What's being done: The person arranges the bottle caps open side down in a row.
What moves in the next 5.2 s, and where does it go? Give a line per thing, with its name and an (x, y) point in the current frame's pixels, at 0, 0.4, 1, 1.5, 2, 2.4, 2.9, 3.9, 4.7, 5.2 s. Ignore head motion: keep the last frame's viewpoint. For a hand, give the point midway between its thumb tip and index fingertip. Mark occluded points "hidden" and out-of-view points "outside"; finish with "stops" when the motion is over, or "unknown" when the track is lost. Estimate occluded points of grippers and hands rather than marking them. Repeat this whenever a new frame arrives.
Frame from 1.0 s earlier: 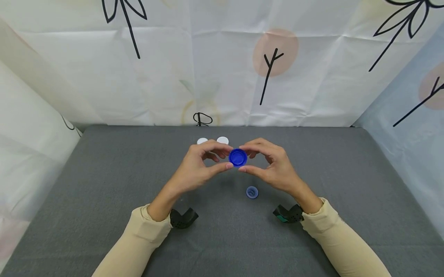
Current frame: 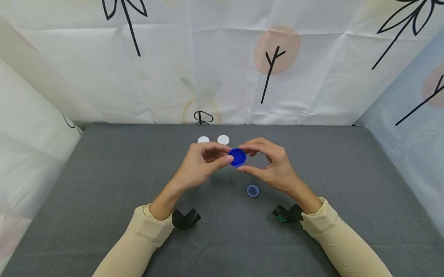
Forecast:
dark blue bottle cap: (237, 157) (236, 156) (237, 156) (237, 154) (238, 153) (236, 155) (235, 155) (238, 158) (243, 142) (244, 141)
left hand: (231, 157) (231, 155) (232, 157) (232, 157) (231, 156) (232, 157) (232, 157) (236, 160) (242, 144) (242, 142)
right hand: (238, 160) (240, 157) (243, 157) (243, 157) (243, 156) (242, 158) (240, 158) (241, 160) (244, 144) (244, 142)

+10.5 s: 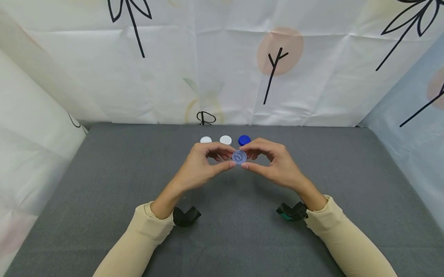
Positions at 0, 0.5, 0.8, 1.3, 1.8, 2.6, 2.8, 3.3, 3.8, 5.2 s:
light blue bottle cap with logo: (239, 157) (238, 157) (238, 157) (238, 158) (238, 156) (239, 153) (239, 155) (253, 270) stops
left hand: (236, 160) (234, 159) (232, 158) (231, 160) (233, 159) (234, 157) (234, 158) (231, 157) (231, 159) (241, 265)
right hand: (241, 161) (239, 160) (239, 161) (239, 162) (241, 159) (243, 157) (243, 157) (242, 159) (243, 160) (252, 273)

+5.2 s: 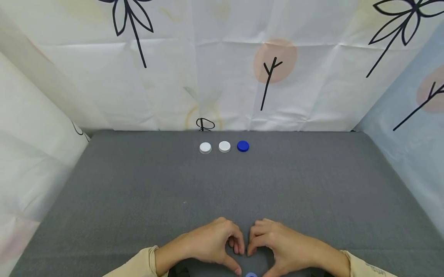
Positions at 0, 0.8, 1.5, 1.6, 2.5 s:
light blue bottle cap with logo: (251, 275) (248, 267) (245, 174) (243, 172) (241, 167)
left hand: (240, 267) (235, 240) (239, 180) (239, 176) (241, 172)
right hand: (251, 274) (247, 271) (245, 180) (244, 176) (244, 173)

